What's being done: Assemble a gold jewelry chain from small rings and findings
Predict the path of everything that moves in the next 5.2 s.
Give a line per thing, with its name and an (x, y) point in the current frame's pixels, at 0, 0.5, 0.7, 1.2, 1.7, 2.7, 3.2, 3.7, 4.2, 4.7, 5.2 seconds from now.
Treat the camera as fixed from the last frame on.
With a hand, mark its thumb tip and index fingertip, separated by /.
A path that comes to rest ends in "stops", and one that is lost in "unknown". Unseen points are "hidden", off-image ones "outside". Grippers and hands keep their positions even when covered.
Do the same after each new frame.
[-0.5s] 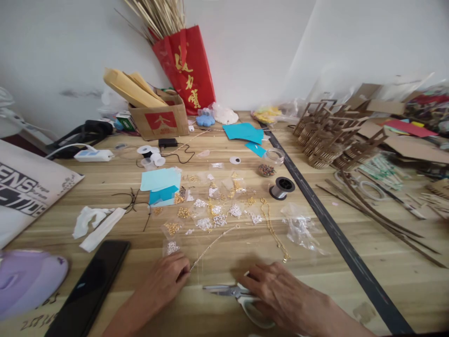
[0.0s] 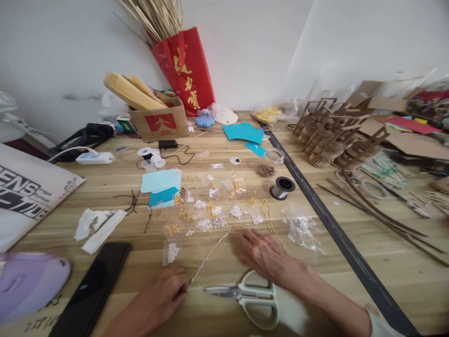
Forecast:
thin gold chain: (208, 255) (206, 263) (204, 263) hidden hidden (198, 273) stops
left hand: (180, 290)/(181, 300) (191, 278)/(187, 288) (211, 253)/(210, 261) (224, 243)/(231, 241) (222, 243)/(231, 240) (221, 242)/(230, 240) (221, 241)/(230, 239) (221, 242)/(231, 239) (221, 242)/(230, 240) (228, 254)/(237, 238) (237, 275)/(250, 262)
right hand: (242, 254)/(240, 244) (235, 253)/(233, 239) (236, 252)/(232, 236) (235, 253)/(232, 236) (234, 253)/(231, 237) (235, 254)/(231, 241) (235, 253)/(230, 240) (235, 253)/(229, 240) (235, 253)/(228, 237) (232, 262)/(223, 253) (242, 317)/(216, 280)

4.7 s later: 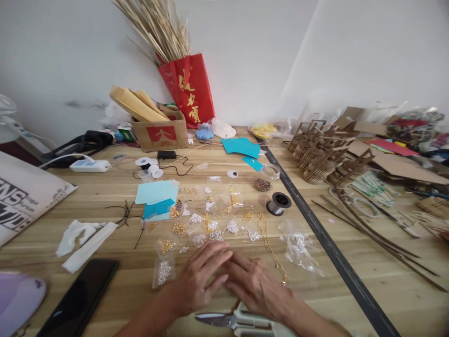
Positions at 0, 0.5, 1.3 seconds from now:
thin gold chain: (191, 297) (191, 297) (198, 286)
left hand: (224, 275)/(234, 257) (234, 300)/(247, 285) (215, 254)/(212, 262)
right hand: (228, 285)/(219, 274) outside/(210, 306) (247, 245)/(246, 245)

